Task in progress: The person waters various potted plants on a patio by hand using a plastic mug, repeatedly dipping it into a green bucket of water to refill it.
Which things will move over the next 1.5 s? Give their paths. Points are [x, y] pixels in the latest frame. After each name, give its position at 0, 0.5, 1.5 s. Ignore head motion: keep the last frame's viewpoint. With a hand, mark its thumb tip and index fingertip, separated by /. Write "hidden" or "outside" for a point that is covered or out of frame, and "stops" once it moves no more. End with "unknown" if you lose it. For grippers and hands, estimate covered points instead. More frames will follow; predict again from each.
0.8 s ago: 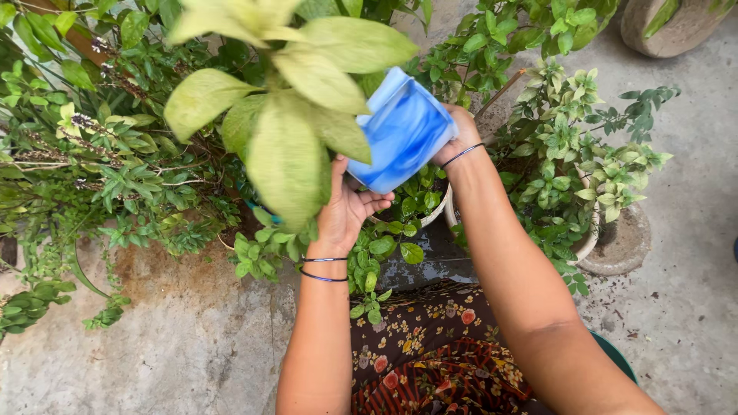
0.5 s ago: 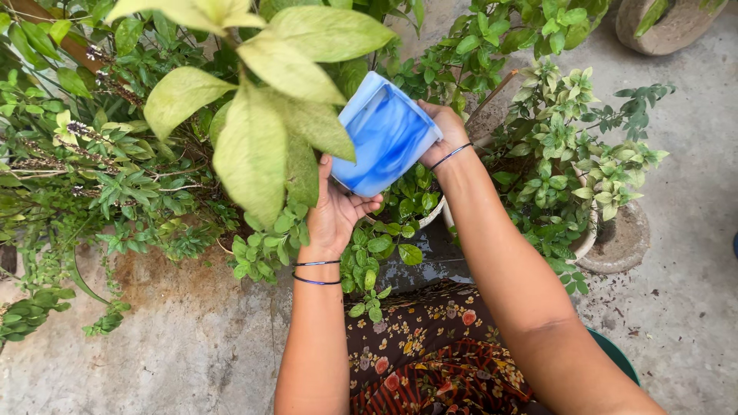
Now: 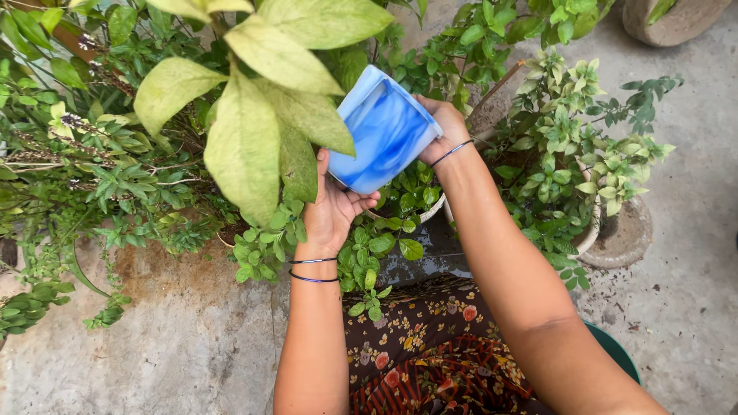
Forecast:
blue marbled plastic mug: [382, 130] [378, 132] [373, 153]
left hand: [321, 152]/[359, 156] [316, 157]/[353, 154] [315, 171]/[347, 168]
right hand: [417, 97]/[405, 94] [414, 100]/[400, 96] [413, 120]/[401, 118]

